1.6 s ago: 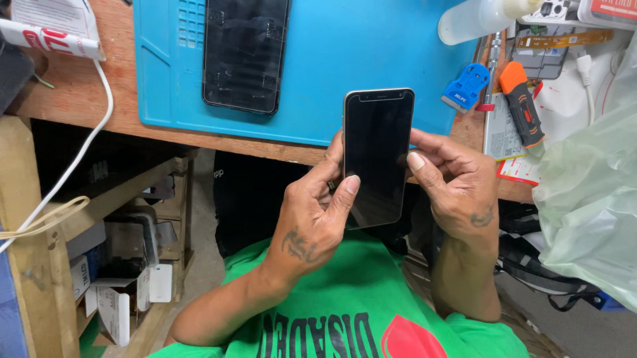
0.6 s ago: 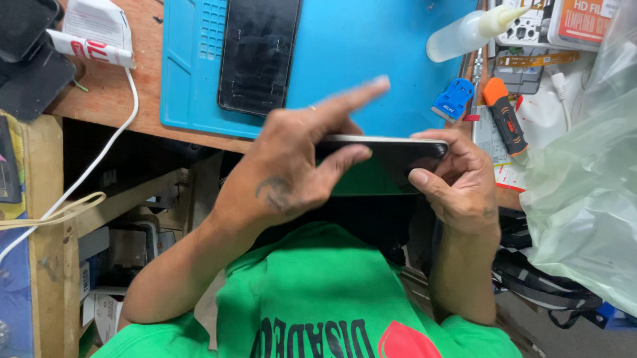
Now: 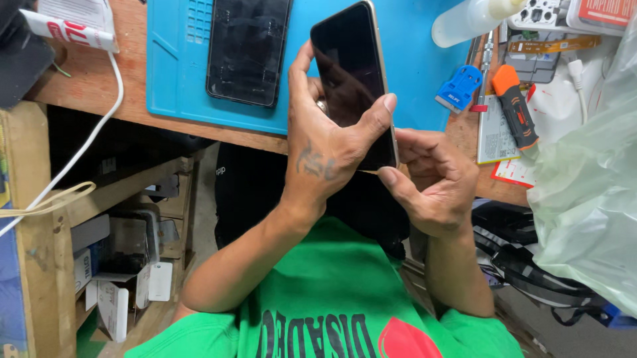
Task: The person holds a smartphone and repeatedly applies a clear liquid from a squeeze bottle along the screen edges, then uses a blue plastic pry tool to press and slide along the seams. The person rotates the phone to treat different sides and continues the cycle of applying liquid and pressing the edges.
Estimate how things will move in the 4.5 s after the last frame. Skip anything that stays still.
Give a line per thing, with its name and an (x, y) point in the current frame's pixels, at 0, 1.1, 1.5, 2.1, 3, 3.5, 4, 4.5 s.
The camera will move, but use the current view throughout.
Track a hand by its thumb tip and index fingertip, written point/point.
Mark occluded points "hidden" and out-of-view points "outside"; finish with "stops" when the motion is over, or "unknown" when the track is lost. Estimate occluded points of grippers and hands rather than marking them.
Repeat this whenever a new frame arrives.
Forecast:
black smartphone with gold rim: (354, 85) (358, 80) (336, 67) (339, 68) (335, 69) (335, 71) (337, 75) (331, 80)
blue plastic pry tool: (460, 88) (460, 88) (459, 80) (425, 97) (414, 92) (409, 97) (413, 100) (408, 111)
left hand: (392, 100)/(318, 34) (370, 90)/(371, 78) (347, 88)/(343, 62) (358, 100)/(344, 75) (354, 100)/(342, 75) (356, 107)/(335, 66) (357, 110)/(340, 71) (342, 98)/(334, 49)
right hand: (386, 170)/(397, 134) (405, 143)/(404, 110) (441, 102)/(479, 67) (417, 106)/(460, 92) (407, 98)/(442, 94) (399, 100)/(424, 104) (403, 104)/(421, 107) (399, 114)/(417, 115)

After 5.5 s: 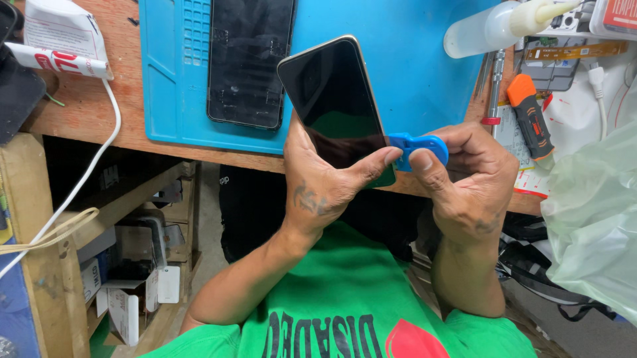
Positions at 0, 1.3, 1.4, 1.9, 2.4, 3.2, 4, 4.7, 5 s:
black smartphone with gold rim: (337, 112) (323, 96) (322, 94) (323, 95) (324, 95) (323, 96) (321, 94) (322, 97) (321, 100)
blue plastic pry tool: (417, 150) (407, 119) (408, 117) (409, 118) (411, 118) (410, 117) (409, 116) (410, 120) (413, 120)
clear squeeze bottle: (496, 27) (458, 221) (450, 223) (439, 215) (441, 216) (436, 213) (524, 165) (475, 58) (475, 58)
left hand: (400, 153)/(341, 86) (388, 121)/(339, 82) (390, 121)/(337, 84) (390, 121)/(340, 84) (391, 122)/(339, 81) (390, 120)/(341, 85) (388, 122)/(337, 85) stops
right hand: (417, 155)/(427, 153) (448, 247)/(456, 199) (443, 245)/(450, 199) (430, 235)/(436, 191) (433, 235)/(441, 191) (427, 233)/(435, 189) (503, 188)/(529, 141) (457, 120)/(503, 88) (406, 137)/(440, 95)

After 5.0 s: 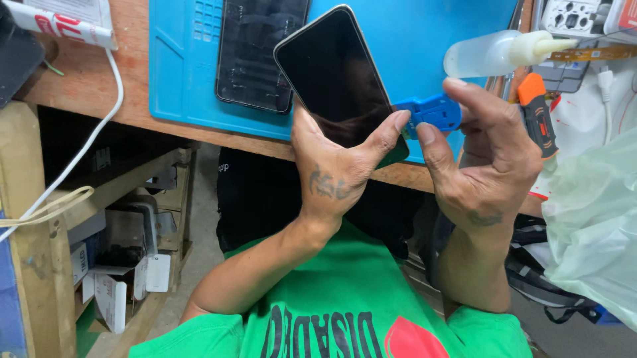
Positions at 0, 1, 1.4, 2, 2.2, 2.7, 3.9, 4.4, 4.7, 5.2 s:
black smartphone with gold rim: (340, 87) (340, 91) (341, 92) (342, 94) (343, 95) (345, 94) (344, 91) (343, 90) (344, 88) (350, 95)
blue plastic pry tool: (429, 114) (424, 124) (427, 124) (427, 128) (427, 130) (428, 134) (429, 126) (426, 125) (428, 123) (428, 129)
left hand: (403, 114)/(358, 74) (371, 113)/(351, 76) (368, 109)/(354, 74) (372, 113)/(351, 73) (371, 112)/(356, 80) (371, 112)/(359, 81) (372, 106)/(355, 76) (375, 107)/(359, 79) (358, 102)/(356, 80) (303, 103)/(375, 84)
right hand: (420, 131)/(459, 90) (414, 138)/(449, 103) (420, 137)/(454, 99) (420, 141)/(453, 108) (421, 145)/(455, 109) (420, 147)/(454, 119) (419, 141)/(458, 110) (419, 134)/(462, 113) (420, 134)/(468, 114) (417, 141)/(457, 121)

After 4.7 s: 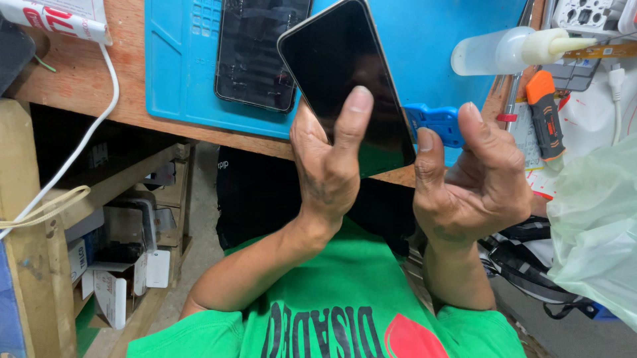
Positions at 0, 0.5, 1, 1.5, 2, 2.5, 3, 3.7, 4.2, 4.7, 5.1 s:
black smartphone with gold rim: (346, 87) (353, 95) (349, 95) (349, 95) (348, 95) (349, 101) (352, 105) (354, 110) stops
blue plastic pry tool: (434, 124) (433, 129) (433, 130) (433, 129) (432, 127) (435, 121) (433, 119) (432, 115) (431, 116) (435, 112) (440, 117)
left hand: (361, 102)/(359, 78) (304, 103)/(379, 83) (298, 96)/(380, 86) (299, 97)/(383, 96) (299, 99)/(380, 91) (304, 104)/(344, 87) (305, 114)/(321, 73) (311, 122)/(332, 91) (312, 118)/(342, 85) (315, 119)/(341, 89) (305, 118)/(328, 87)
right hand: (425, 135)/(476, 116) (421, 141)/(464, 122) (422, 145)/(463, 130) (424, 140)/(466, 124) (423, 137)/(468, 124) (426, 134)/(474, 123) (425, 133)/(473, 119) (422, 126)/(471, 120) (420, 129)/(465, 125) (424, 123)/(471, 115) (447, 125)/(480, 111)

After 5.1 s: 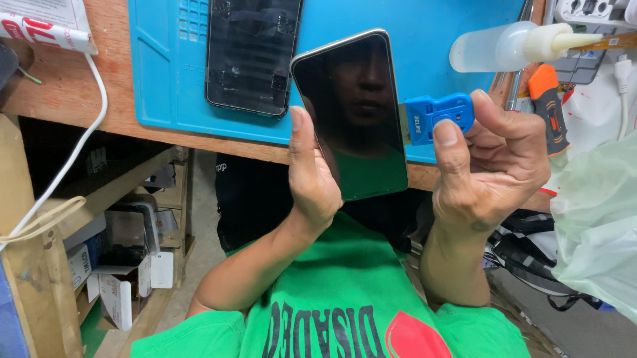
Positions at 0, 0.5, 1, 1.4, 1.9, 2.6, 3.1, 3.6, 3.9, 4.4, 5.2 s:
blue plastic pry tool: (437, 116) (436, 123) (432, 120) (433, 120) (439, 118) (433, 102) (421, 86) (421, 73) stops
clear squeeze bottle: (510, 48) (510, 48) (510, 48) (510, 48) (510, 48) (510, 48) (505, 47) (458, 188) (451, 185) (450, 184) (445, 176)
left hand: (296, 120)/(320, 87) (315, 111)/(355, 87) (321, 133)/(364, 103) (330, 123)/(360, 150) (322, 120)/(353, 148) (314, 123)/(340, 111) (308, 106)/(368, 97) (315, 104)/(359, 141) (318, 104)/(374, 121) (319, 105)/(375, 122) (315, 107)/(366, 132)
right hand: (443, 125)/(478, 110) (431, 137)/(480, 122) (425, 133)/(470, 128) (428, 131)/(469, 130) (433, 128)/(480, 114) (473, 127)/(505, 95) (458, 78)/(527, 32) (450, 213)/(460, 152) (442, 207)/(446, 157) (440, 205)/(448, 156) (431, 197)/(440, 147)

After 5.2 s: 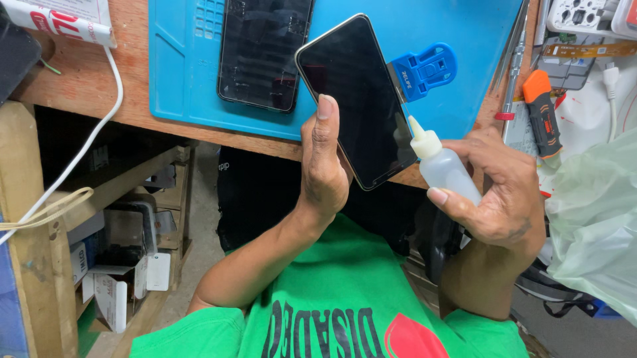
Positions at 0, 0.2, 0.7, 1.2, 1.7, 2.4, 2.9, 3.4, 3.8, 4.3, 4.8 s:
black smartphone with gold rim: (357, 100) (358, 101) (358, 102) (357, 103) (356, 129) (360, 144) (363, 145) (363, 141) stops
blue plastic pry tool: (423, 71) (423, 71) (425, 73) (426, 79) (426, 109) (432, 133) (436, 138) (434, 134) (434, 136) (431, 133) (430, 132)
clear squeeze bottle: (446, 171) (443, 167) (447, 165) (500, 48) stops
left hand: (324, 102)/(371, 128) (324, 103)/(383, 115) (327, 100)/(360, 137) (327, 103)/(355, 142) (330, 122)/(343, 165) (307, 132)/(346, 98) (318, 129)/(356, 101) (312, 132)/(338, 99) (315, 136)/(331, 108) (324, 151)/(319, 116) (315, 137)/(332, 109)
right hand: (433, 192)/(440, 146) (430, 189)/(439, 145) (433, 189)/(443, 139) (451, 71)/(508, 37) (470, 121)/(505, 89) (428, 138)/(458, 119) (431, 143)/(460, 127) (428, 138)/(457, 121) (427, 140)/(461, 128) (424, 137)/(460, 130) (427, 133)/(459, 128)

